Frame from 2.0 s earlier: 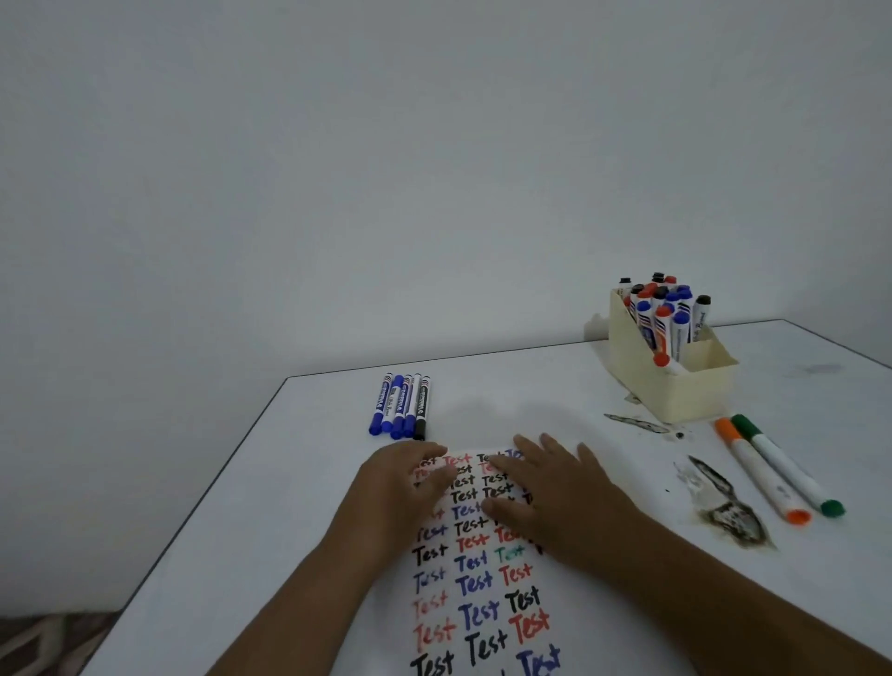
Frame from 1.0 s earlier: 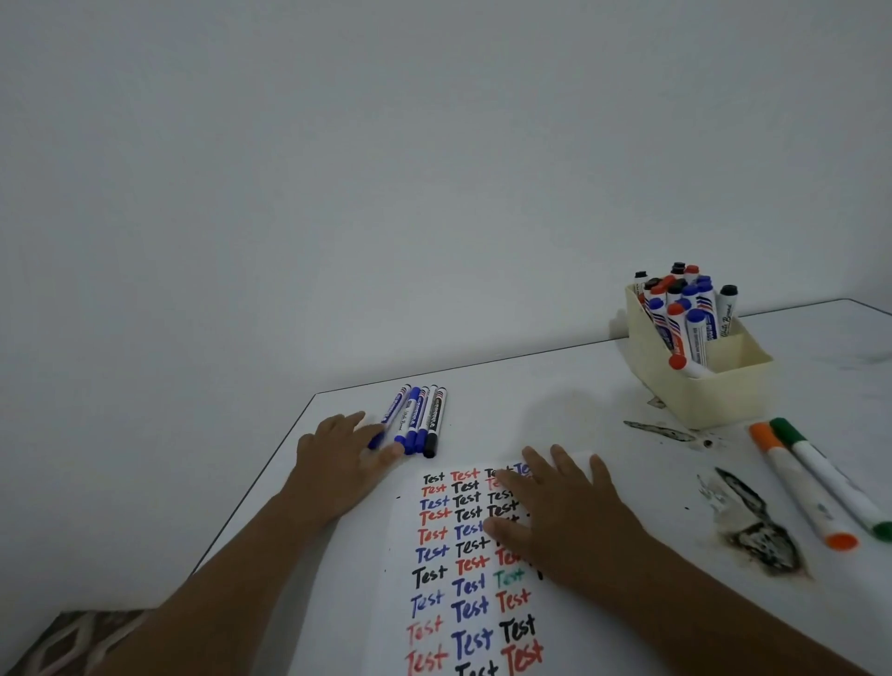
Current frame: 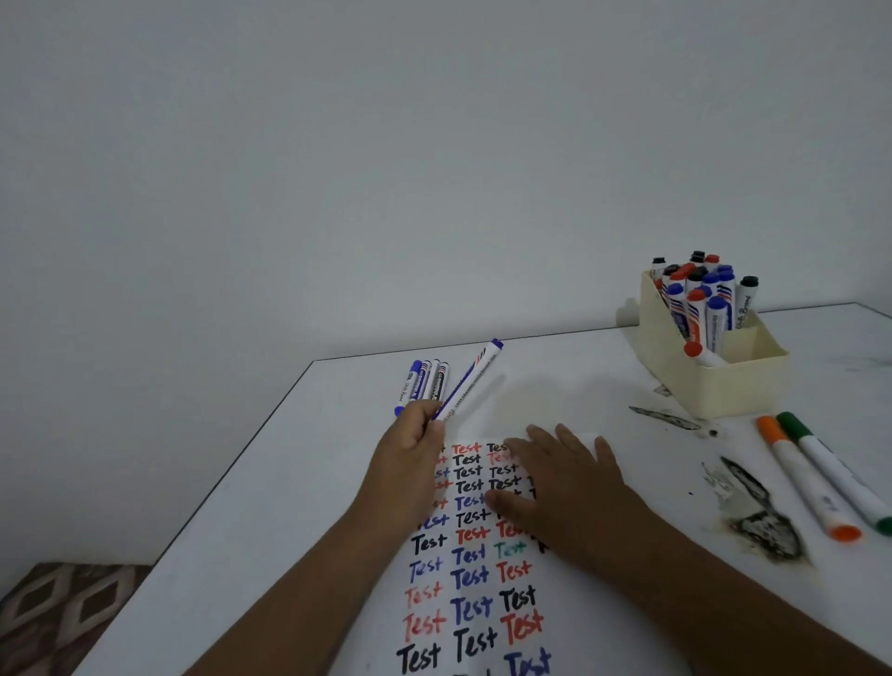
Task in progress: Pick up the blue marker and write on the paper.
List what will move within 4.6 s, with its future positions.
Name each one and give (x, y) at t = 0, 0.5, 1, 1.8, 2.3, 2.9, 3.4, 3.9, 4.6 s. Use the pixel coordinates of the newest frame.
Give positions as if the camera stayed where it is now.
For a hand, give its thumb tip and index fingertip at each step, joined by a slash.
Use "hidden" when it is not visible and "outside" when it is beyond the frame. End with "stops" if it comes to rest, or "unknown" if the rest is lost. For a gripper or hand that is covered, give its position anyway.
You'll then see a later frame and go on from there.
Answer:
blue whiteboard marker: (467, 383) (511, 424) (509, 432) (510, 443) (509, 459) (571, 380) (607, 444) (590, 461) (600, 460)
left hand: (440, 415)/(455, 415) (476, 445)/(490, 439) (478, 454)/(491, 426) (479, 457)/(482, 420) (483, 461)/(496, 438) (512, 519)/(488, 418) (508, 530)/(502, 454) stops
right hand: (482, 489)/(505, 433) (517, 408)/(511, 406) (519, 435)/(509, 405) (523, 490)/(526, 438) (526, 511)/(525, 462) (543, 381)/(551, 383) (551, 494)/(566, 480) (538, 515)/(554, 498) (548, 503)/(562, 492)

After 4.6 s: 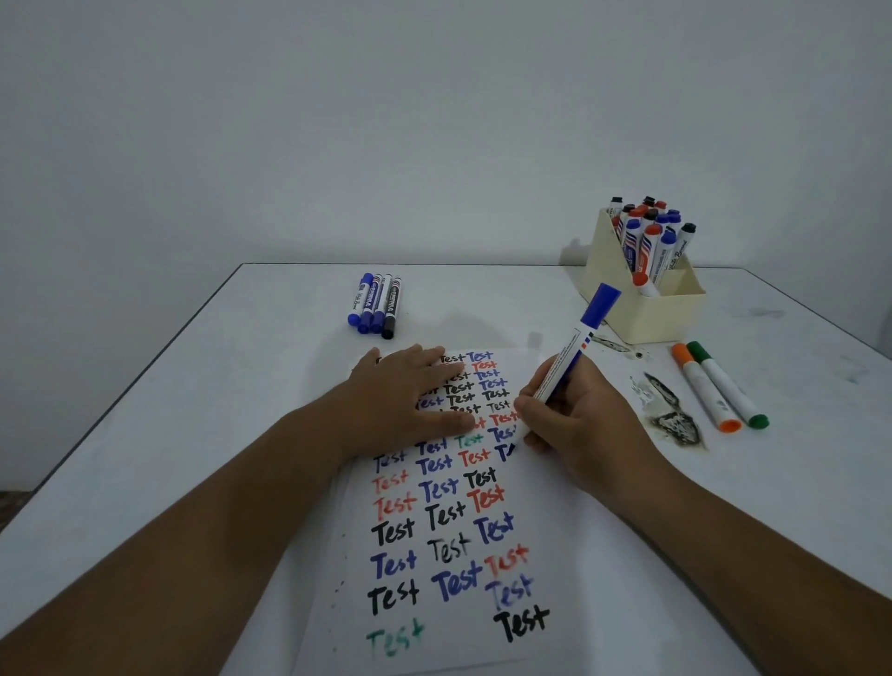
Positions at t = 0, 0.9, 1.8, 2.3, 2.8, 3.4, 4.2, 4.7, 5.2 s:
blue whiteboard marker: (564, 361) (575, 355) (523, 352) (492, 362) (588, 290) (551, 327) (496, 363) (745, 192) (674, 268)
left hand: (473, 420)/(462, 360) (473, 421)/(462, 362) (478, 377)/(438, 280) (482, 365)/(469, 353) (437, 348)/(443, 311) (445, 349)/(459, 327) (446, 363)/(460, 349) (464, 386)/(450, 331) (464, 399)/(450, 354)
right hand: (515, 396)/(529, 387) (528, 391)/(538, 383) (535, 378)/(537, 357) (518, 381)/(527, 355) (553, 306)/(549, 297) (511, 336)/(516, 321) (467, 370)/(464, 361) (721, 203)/(795, 122) (674, 266)/(681, 249)

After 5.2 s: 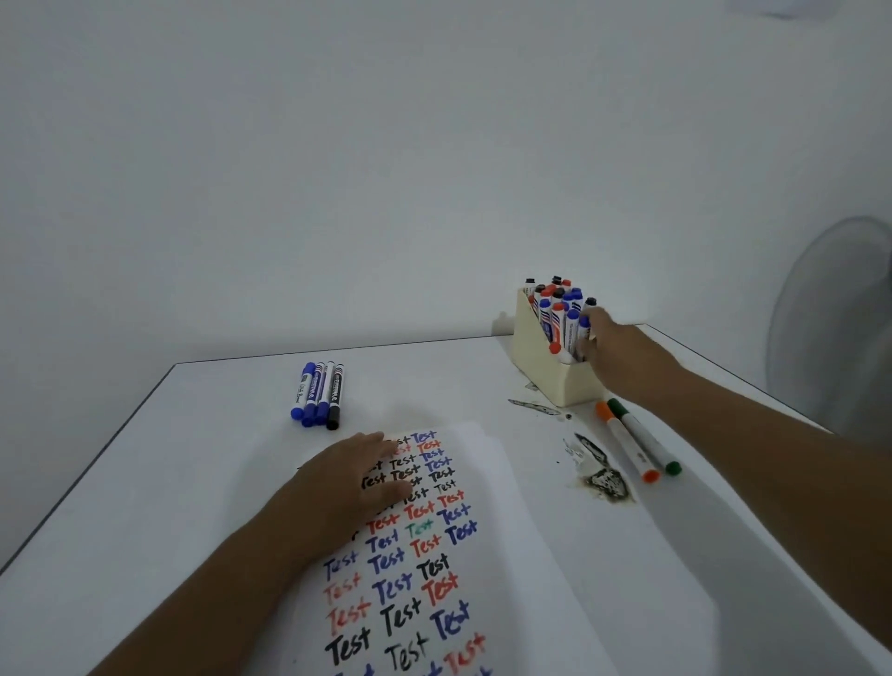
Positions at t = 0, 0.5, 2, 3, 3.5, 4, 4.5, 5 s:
white marker with blue cap: (302, 390) (302, 390) (273, 401) (445, 429) (447, 425) (449, 425) (486, 416) (504, 473)
left hand: (412, 483)/(395, 438) (367, 436)/(359, 407) (259, 393)/(247, 390) (449, 466)/(432, 401) (429, 443)/(431, 441) (443, 458)/(438, 434) (410, 467)/(405, 438) (411, 472)/(407, 458)
right hand: (582, 337)/(586, 321) (470, 417)/(456, 362) (414, 496)/(416, 446) (432, 442)/(434, 422) (450, 434)/(442, 413) (457, 413)/(448, 416) (456, 446)/(462, 427) (470, 510)/(478, 493)

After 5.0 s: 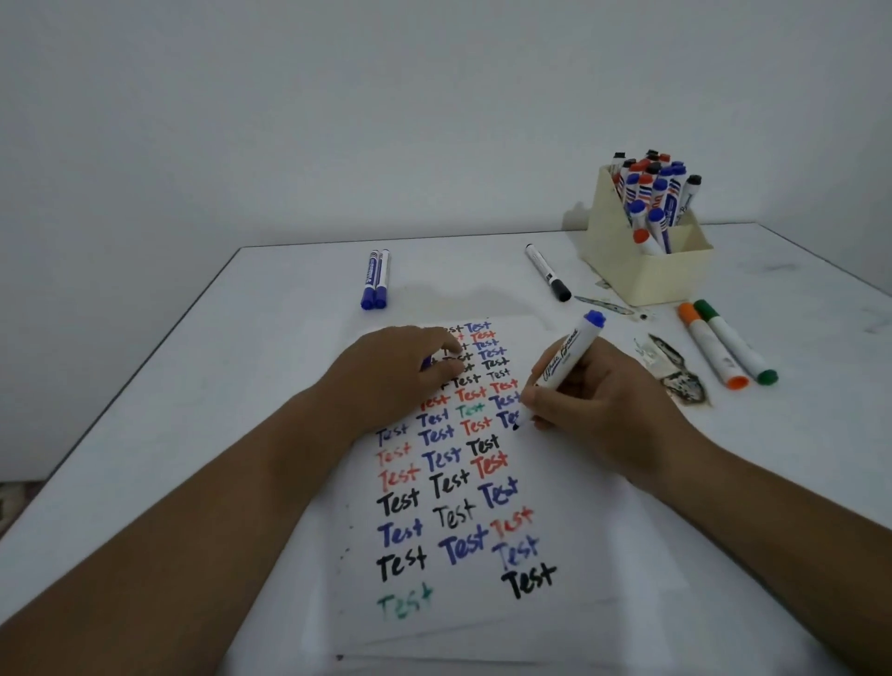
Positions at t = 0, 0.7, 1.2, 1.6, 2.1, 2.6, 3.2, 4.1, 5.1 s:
white marker with blue cap: (564, 361) (563, 362) (556, 341) (528, 347) (526, 357) (629, 316) (567, 355) (576, 351) (600, 330)
left hand: (462, 356)/(460, 345) (438, 341)/(448, 290) (467, 336)/(471, 309) (485, 348)/(489, 314) (497, 360)/(500, 328) (486, 388)/(470, 308) (479, 397)/(473, 338) stops
right hand: (523, 395)/(533, 379) (521, 393)/(531, 376) (553, 357)/(564, 348) (555, 367)/(563, 351) (558, 376)/(558, 365) (568, 336)/(569, 332) (512, 401)/(528, 377) (523, 392)/(542, 373) (541, 369)/(557, 355)

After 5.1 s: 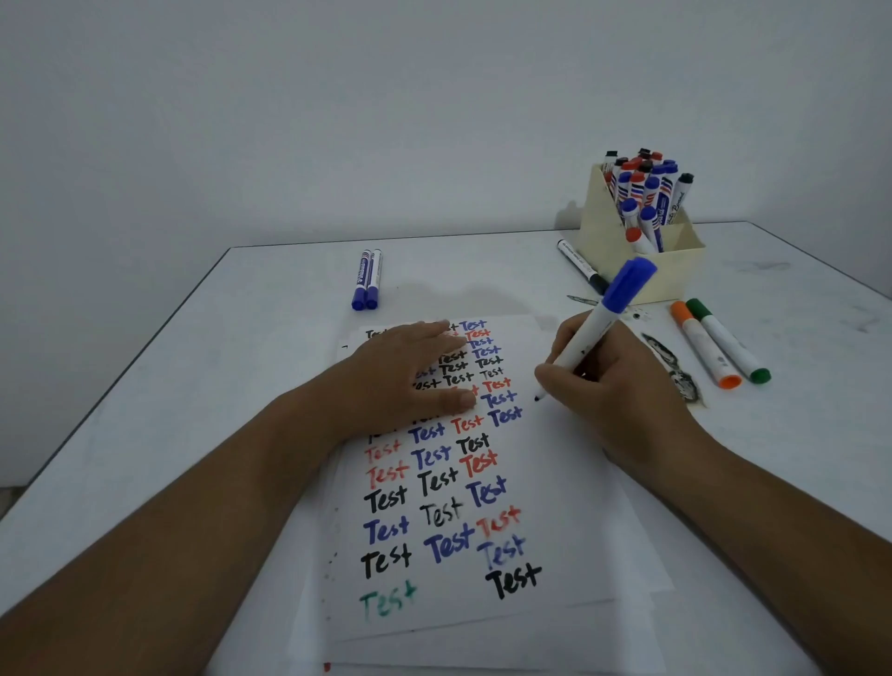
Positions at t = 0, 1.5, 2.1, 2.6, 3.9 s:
white marker with blue cap: (594, 329) (629, 302) (553, 342) (548, 351) (695, 323)
left hand: (474, 396)/(467, 334) (456, 339)/(460, 318) (466, 344)/(484, 332) (462, 347)/(481, 336) (472, 366)/(461, 322)
right hand: (534, 369)/(550, 355) (580, 328)/(587, 306) (560, 361)/(549, 339) (540, 374)/(524, 344) (689, 339)/(691, 346)

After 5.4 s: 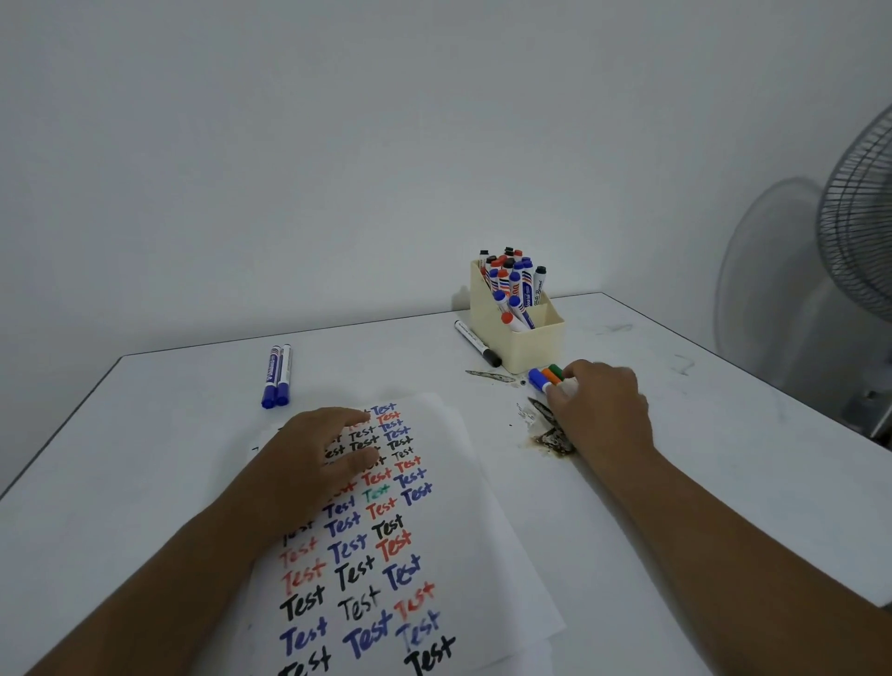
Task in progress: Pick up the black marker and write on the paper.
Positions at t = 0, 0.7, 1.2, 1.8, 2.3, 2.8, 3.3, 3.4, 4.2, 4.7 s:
black whiteboard marker: (478, 343) (460, 342) (430, 345) (347, 352) (361, 367) (404, 346) (440, 420) (444, 423) (398, 436) (398, 448)
left hand: (379, 447)/(368, 411) (357, 433)/(344, 407) (357, 430)/(342, 399) (322, 393)/(303, 351) (332, 396)/(336, 406) (338, 409)/(328, 362) (313, 415)/(337, 391) (319, 414)/(334, 383) (355, 422)/(364, 396) (360, 442)/(375, 421)
right hand: (556, 381)/(567, 383) (461, 354)/(461, 341) (427, 352)/(441, 355) (332, 352)/(334, 351) (333, 381)/(334, 374) (389, 337)/(381, 357) (403, 471)/(414, 444) (405, 476)/(417, 453) (415, 446)/(410, 432) (437, 465)/(436, 455)

